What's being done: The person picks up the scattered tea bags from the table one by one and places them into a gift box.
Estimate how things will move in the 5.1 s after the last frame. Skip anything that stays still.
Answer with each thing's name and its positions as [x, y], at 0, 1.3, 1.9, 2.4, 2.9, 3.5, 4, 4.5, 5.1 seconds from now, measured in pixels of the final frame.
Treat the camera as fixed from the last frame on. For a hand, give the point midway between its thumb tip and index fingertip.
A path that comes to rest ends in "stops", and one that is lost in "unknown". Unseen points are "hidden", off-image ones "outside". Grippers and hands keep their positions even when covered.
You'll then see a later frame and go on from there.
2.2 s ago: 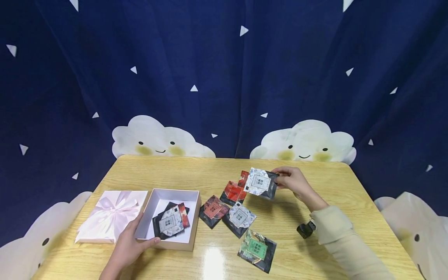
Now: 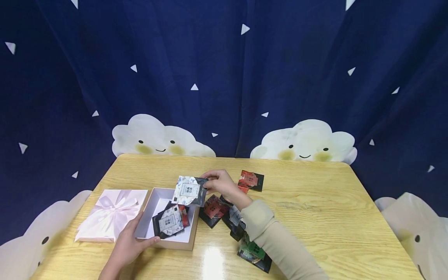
white and black tea bag: [190, 191] [167, 217] [162, 221] stops
right hand: [204, 182] [180, 202] [190, 199] [198, 200] [209, 201] [229, 203] [241, 198] [250, 185] [255, 178]

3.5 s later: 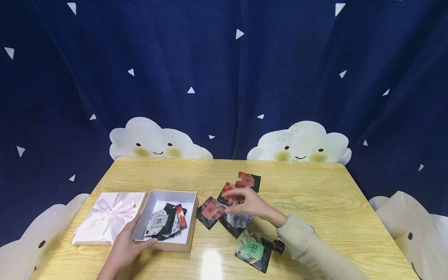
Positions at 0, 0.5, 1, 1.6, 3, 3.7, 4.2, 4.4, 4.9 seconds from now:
red and black tea bag: [249, 181] [249, 181] [249, 181] [248, 181] [253, 181] [256, 179] [258, 177] [257, 176] [250, 176]
right hand: [226, 203] [238, 198] [247, 186] [252, 179] [263, 178] [267, 176] [270, 175] [269, 174] [263, 173]

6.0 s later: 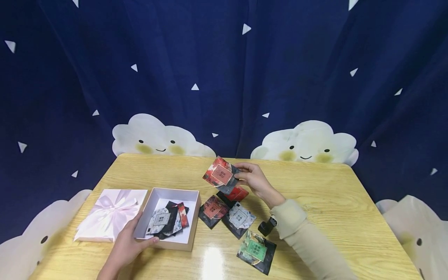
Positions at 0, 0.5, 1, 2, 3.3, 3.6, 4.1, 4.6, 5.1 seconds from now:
red and black tea bag: [223, 176] [201, 182] [183, 198] [165, 220] [161, 222] stops
right hand: [236, 171] [215, 177] [195, 191] [177, 208] [188, 200] [195, 198] [208, 198] [223, 198] [234, 202]

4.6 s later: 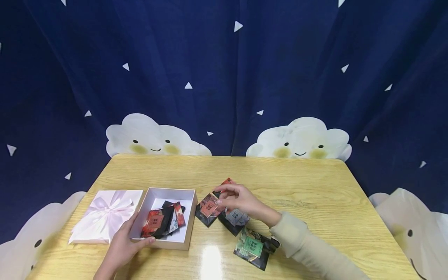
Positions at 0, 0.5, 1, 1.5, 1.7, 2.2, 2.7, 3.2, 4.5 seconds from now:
white and black tea bag: [234, 219] [234, 219] [234, 219] [234, 219] [234, 215] [235, 215] [234, 209] [234, 204] [206, 194]
right hand: [218, 196] [230, 200] [242, 205] [241, 207] [238, 208] [239, 208] [241, 201] [243, 193] [216, 183]

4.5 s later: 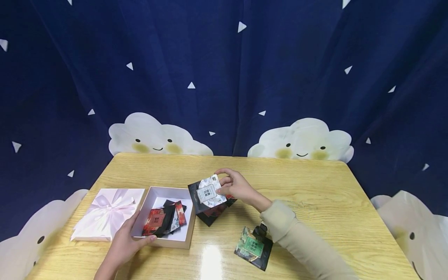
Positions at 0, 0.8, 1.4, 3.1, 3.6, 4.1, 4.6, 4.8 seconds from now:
white and black tea bag: [207, 194] [173, 207] [163, 218] stops
right hand: [218, 182] [183, 194] [172, 205] [195, 192] [207, 194] [221, 197] [231, 203] [235, 208]

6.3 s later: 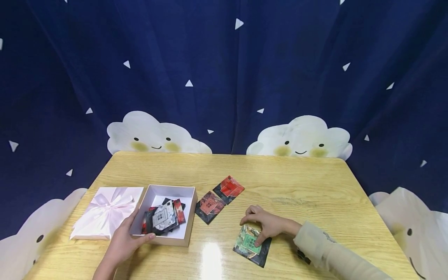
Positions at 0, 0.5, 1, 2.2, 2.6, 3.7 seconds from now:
green and black tea bag: [252, 246] [252, 244] [252, 242] [243, 224] [233, 212] [201, 199]
right hand: [248, 234] [251, 235] [249, 224] [248, 205] [240, 196] [210, 184]

